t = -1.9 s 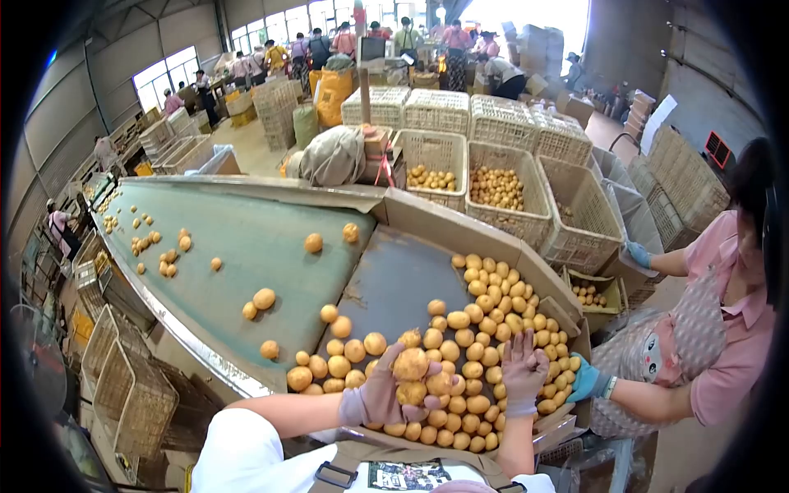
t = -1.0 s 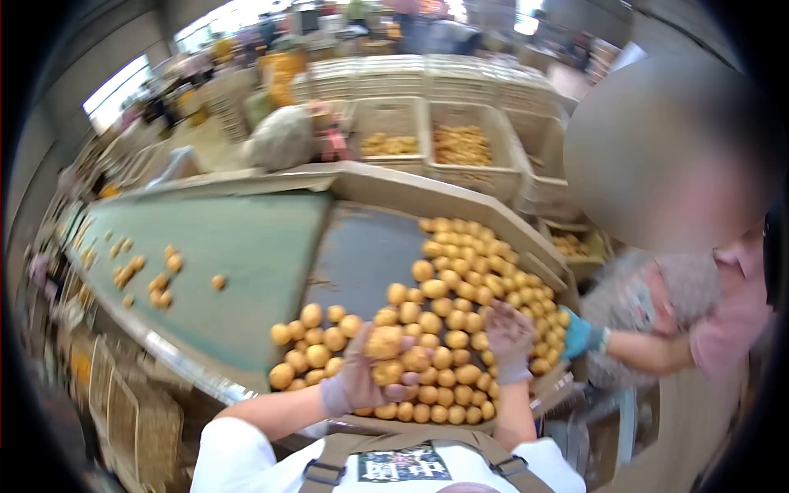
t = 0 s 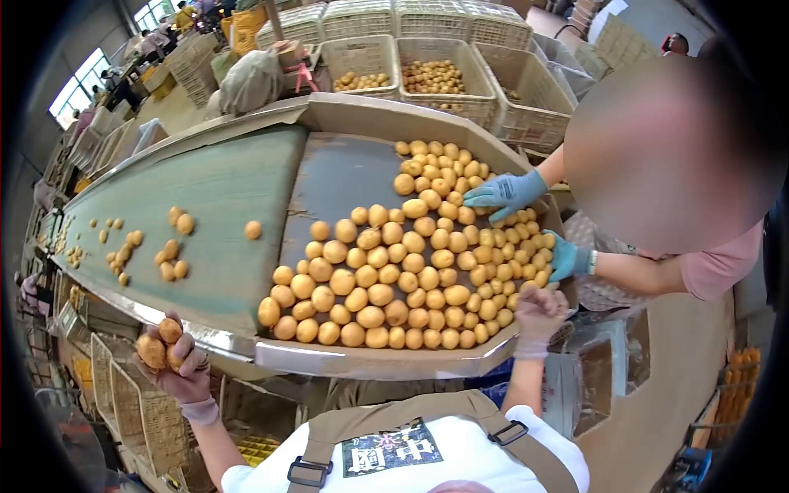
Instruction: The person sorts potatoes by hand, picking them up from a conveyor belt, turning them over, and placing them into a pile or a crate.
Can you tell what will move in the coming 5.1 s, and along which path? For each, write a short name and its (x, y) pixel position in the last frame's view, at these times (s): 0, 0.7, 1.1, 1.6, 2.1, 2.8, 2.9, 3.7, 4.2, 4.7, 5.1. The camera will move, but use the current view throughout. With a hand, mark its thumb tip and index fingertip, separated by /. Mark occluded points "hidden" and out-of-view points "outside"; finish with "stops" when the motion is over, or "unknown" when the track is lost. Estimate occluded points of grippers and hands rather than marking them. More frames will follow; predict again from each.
handful of potatoes: (162, 345) (227, 441) hidden hidden hidden hidden hidden hidden hidden hidden hidden
scuffed yellow potato: hidden hidden hidden hidden hidden (420, 160) (464, 162) (367, 223) (306, 264) (305, 266) (308, 257)
round scuffed potato: hidden hidden hidden hidden hidden hidden hidden (330, 281) (297, 298) (302, 300) (308, 291)
yellow potato: hidden hidden hidden hidden hidden hidden hidden hidden (386, 174) (408, 214) hidden
left hand: (137, 354)/(150, 327) (204, 440)/(215, 430) (204, 409)/(205, 404) (251, 274)/(238, 229) (319, 268)/(325, 238) (359, 254)/(370, 228) (377, 242)/(386, 219) (315, 243)/(353, 243) (283, 259)/(319, 241) (282, 258)/(319, 241) (285, 246)/(326, 230)
right hand: (558, 295)/(554, 316) (476, 327)/(469, 338) (563, 336)/(554, 354) (457, 324)/(453, 325) (359, 245)/(349, 225) (415, 165)/(419, 152) (468, 176)/(470, 151) (352, 270)/(337, 240) (394, 163)/(383, 157) (422, 211)/(423, 184) (413, 223)/(422, 204)

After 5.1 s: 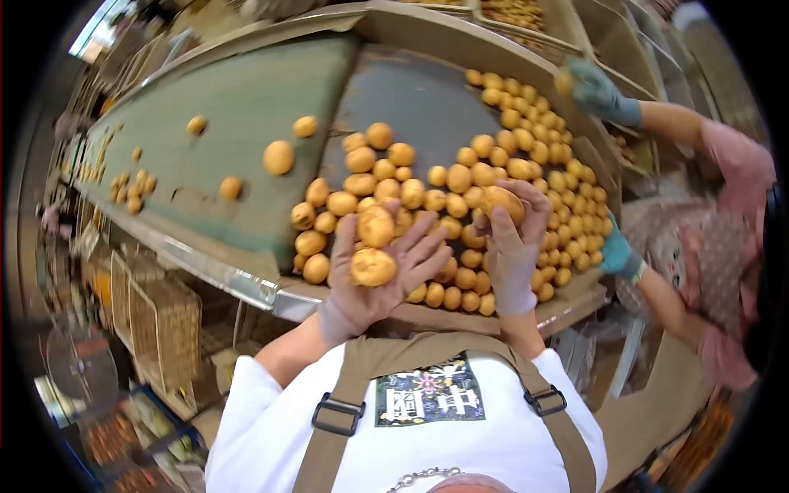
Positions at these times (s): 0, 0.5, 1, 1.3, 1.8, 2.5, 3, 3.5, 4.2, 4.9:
scuffed yellow potato: (375, 227) (358, 228) (234, 184) hidden hidden hidden hidden hidden hidden hidden
round scuffed potato: (372, 266) (365, 269) (251, 241) hidden hidden hidden hidden hidden hidden hidden
long brownish potato: (501, 206) (391, 232) (449, 216) (458, 211) (473, 210) (497, 232) stops
yellow potato: hidden hidden hidden hidden hidden (417, 164) outside hidden hidden hidden
yellow potato: hidden hidden hidden hidden hidden (397, 159) (389, 162) outside hidden hidden
thin dry twig: (179, 183) (179, 183) (179, 183) (179, 183) (179, 183) (179, 183) (381, 157) (629, 182) (603, 213) hidden
left hand: (349, 211)/(399, 199) (330, 217)/(376, 196) (205, 193)/(234, 155) unknown
right hand: (497, 208)/(509, 185) (431, 248)/(423, 212) (473, 223)/(468, 191) (476, 219)/(474, 191) (489, 220)/(498, 187) (429, 176)/(427, 165) (512, 53)/(541, 17) (551, 217)/(564, 193) (583, 234)/(590, 223) (560, 278)/(576, 255)

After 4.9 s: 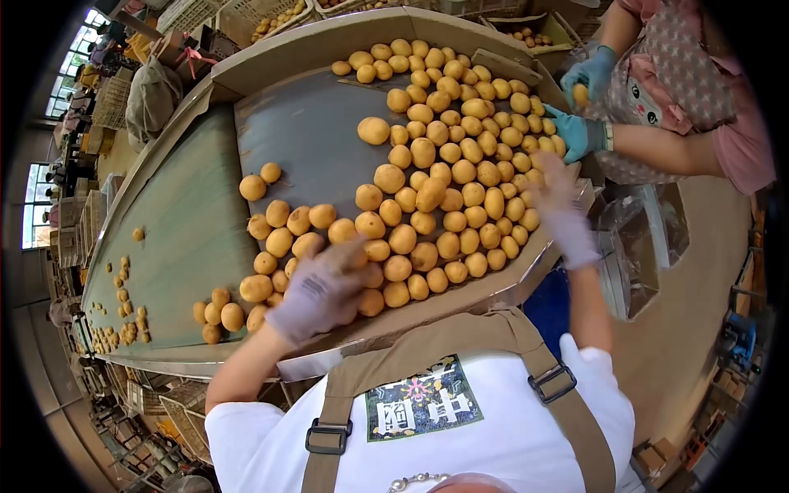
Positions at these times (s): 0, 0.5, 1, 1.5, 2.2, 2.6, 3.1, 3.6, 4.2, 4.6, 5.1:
long brownish potato: (430, 195) (361, 265) (390, 292) stops
smooth yellow potato: hidden (392, 117) (392, 117) (372, 122) (426, 157) (365, 50) hidden hidden hidden hidden hidden
yellow potato: hidden hidden hidden hidden hidden hidden hidden hidden (379, 126) (373, 138) (189, 261)
left hand: (357, 296)/(367, 273) (330, 290)/(326, 246) (305, 286)/(295, 252) (298, 290)/(288, 256) (297, 297)/(287, 260) (299, 303)/(291, 266) (298, 307)/(289, 270) (292, 309)/(283, 267) (243, 287)/(261, 265) (250, 293)/(264, 267) (233, 281)/(260, 264)
right hand: (528, 198)/(532, 166) (387, 214)/(375, 194) (404, 216)/(392, 194) (367, 134)/(371, 113) (423, 169)/(410, 136) (387, 23)/outside (425, 155)/(418, 139) (359, 172)/(355, 152) (376, 144)/(378, 114) (384, 160)/(366, 110) (185, 236)/(104, 168)

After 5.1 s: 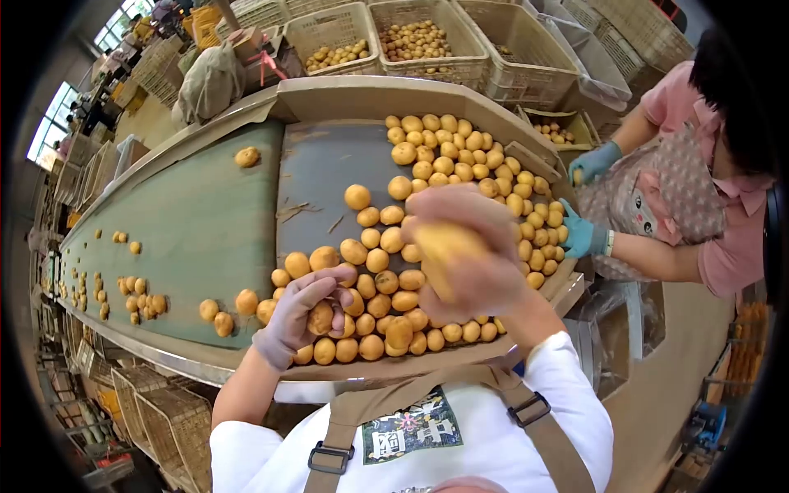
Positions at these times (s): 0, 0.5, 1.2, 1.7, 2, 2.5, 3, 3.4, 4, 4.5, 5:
brownish potato: (320, 317) (288, 326) hidden hidden hidden hidden hidden hidden hidden hidden hidden
oval blemished potato: hidden hidden hidden (378, 176) (266, 237) (174, 283) (153, 289) (115, 287) (135, 310) (150, 323) (151, 313)
round blemished potato: hidden hidden hidden hidden hidden hidden hidden (221, 263) (211, 249) (166, 264) (147, 276)
left hand: (326, 280)/(348, 274) (292, 291)/(317, 280) (318, 303)/(329, 288) (294, 316)/(295, 291) (228, 269)/(241, 242) (160, 262)/(170, 243) (139, 262)/(147, 245) (99, 267)/(104, 247) (126, 273)/(142, 256) (141, 283)/(166, 263) (130, 267)/(158, 261)
right hand: (412, 238)/(415, 182) (469, 271)/(467, 241) (314, 180)/(312, 96) (371, 178)/(381, 166) (285, 212)/(279, 198) (173, 188)/(161, 146) (256, 250)/(243, 235) (224, 275)/(224, 250) (213, 262)/(213, 239) (166, 274)/(164, 241) (255, 224)/(260, 207)

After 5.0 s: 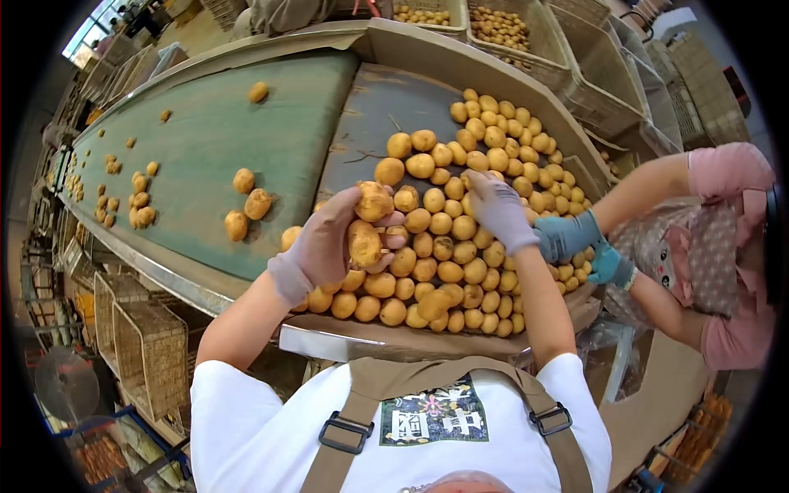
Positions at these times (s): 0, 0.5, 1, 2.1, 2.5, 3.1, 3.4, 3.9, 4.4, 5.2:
oval blemished potato: (364, 244) (352, 243) (340, 241) (230, 209) (193, 201) (176, 185) (137, 179) (115, 182) (198, 396) hidden
round blemished potato: (372, 202) (362, 199) (349, 196) (213, 163) (174, 163) (157, 150) (116, 148) (90, 166) (187, 382) hidden
small yellow potato: (471, 180) (485, 172) (443, 180) (246, 168) (205, 160) (187, 144) (141, 136) (112, 144) hidden hidden
left hand: (354, 185)/(388, 191) (338, 180)/(374, 189) (324, 177)/(367, 184) (189, 160)/(232, 137) (156, 161)/(193, 132) (140, 152)/(169, 126) (103, 154)/(124, 125) (76, 177)/(94, 145) (172, 383)/(182, 376) (191, 217)/(198, 200)
right hand: (473, 191)/(470, 176) (486, 162)/(483, 152) (455, 183)/(444, 153) (482, 61)/(490, 7) (388, 210)/(384, 175) unknown

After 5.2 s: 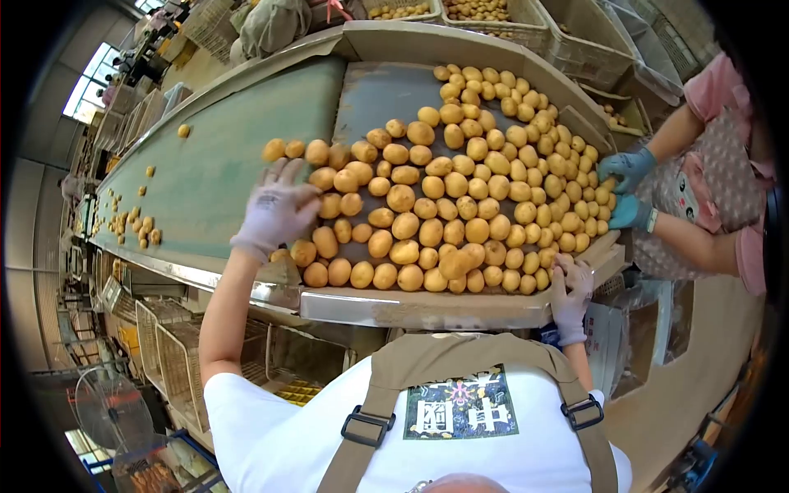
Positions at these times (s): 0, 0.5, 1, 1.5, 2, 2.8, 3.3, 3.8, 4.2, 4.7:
large yellow potato: hidden hidden (368, 233) (349, 207) (311, 185) (282, 196) (288, 179) (301, 199) (279, 199) (265, 202)
left hand: (320, 208)/(321, 196) (422, 218)/(411, 198) (384, 219)/(390, 219) (351, 173)/(373, 169) (300, 158)/(328, 150) (270, 154)/(297, 147) (258, 148)/(291, 132) (290, 148)/(318, 142) (263, 152)/(292, 141) (252, 155)/(280, 143)
right hand: (559, 270)/(558, 260) (557, 268)/(557, 257) (412, 153)/(408, 135) (353, 145)/(342, 81) (484, 43)/outside (373, 167)/(366, 159) (450, 116)/(442, 74) (447, 91)/(440, 77) (474, 102)/(476, 98) (453, 60)/(451, 56)

